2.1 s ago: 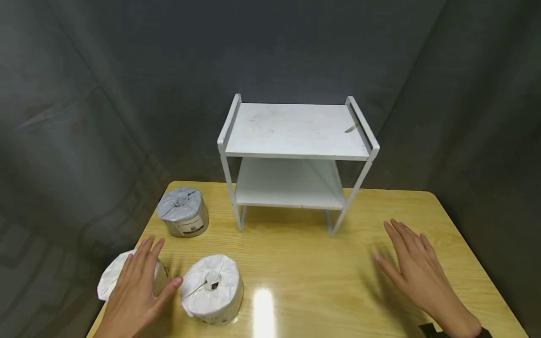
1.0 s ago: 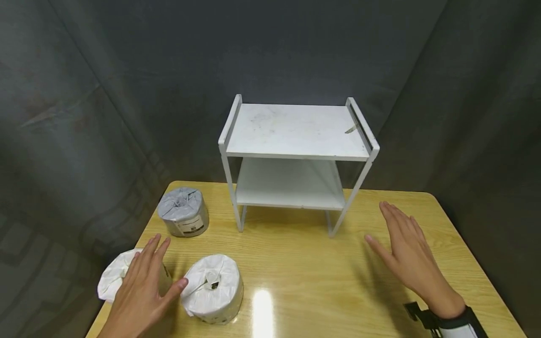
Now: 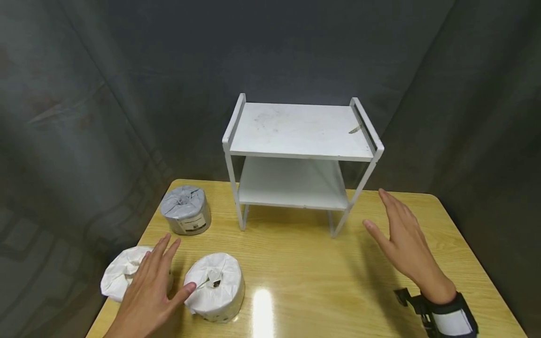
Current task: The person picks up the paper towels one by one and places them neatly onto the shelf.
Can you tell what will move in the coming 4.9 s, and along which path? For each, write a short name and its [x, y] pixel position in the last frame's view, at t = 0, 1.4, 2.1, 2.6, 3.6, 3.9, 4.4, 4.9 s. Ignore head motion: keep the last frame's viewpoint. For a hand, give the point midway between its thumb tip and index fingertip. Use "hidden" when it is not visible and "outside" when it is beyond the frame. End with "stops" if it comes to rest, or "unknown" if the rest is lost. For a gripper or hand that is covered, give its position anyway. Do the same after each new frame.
left hand: [189, 264] [201, 270] [206, 274] [211, 278] [221, 289] [223, 294] [224, 298] [227, 303]
right hand: [377, 207] [378, 188] [379, 179] [380, 174] [379, 168] [379, 166] stops

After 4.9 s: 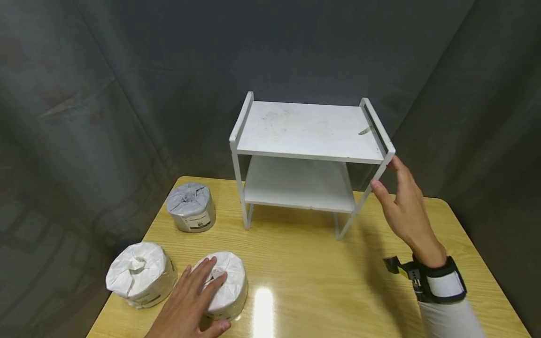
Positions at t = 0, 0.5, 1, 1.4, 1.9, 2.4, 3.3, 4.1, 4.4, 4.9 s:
left hand: [230, 303] [231, 303] [232, 305] [232, 308] [233, 312] [236, 312] [238, 311] [239, 303] stops
right hand: [385, 167] [384, 166] [384, 167] [384, 166] [384, 165] [384, 164] [381, 161] [385, 155] [387, 153] [388, 152]

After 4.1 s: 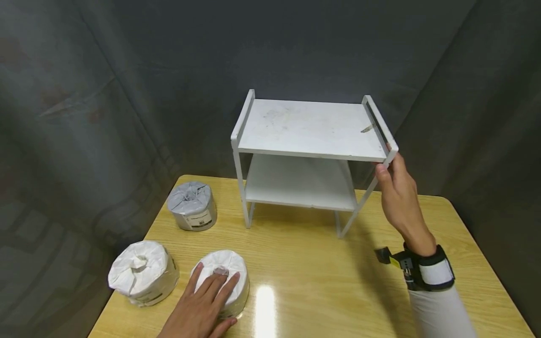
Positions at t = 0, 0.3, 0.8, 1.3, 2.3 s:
right hand: [387, 153] [390, 151] [390, 150] [394, 141] [392, 132]

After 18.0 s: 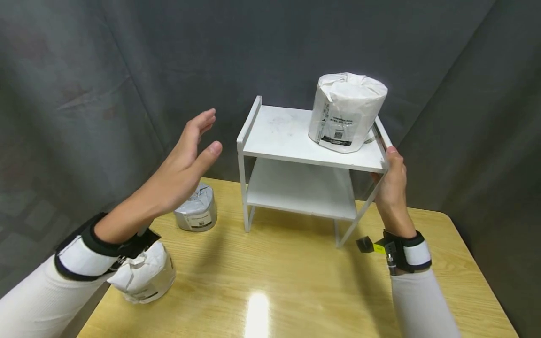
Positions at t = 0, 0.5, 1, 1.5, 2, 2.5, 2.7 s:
left hand: [219, 124] [185, 155] [172, 187] [163, 218] [157, 250] [152, 264] [152, 268]

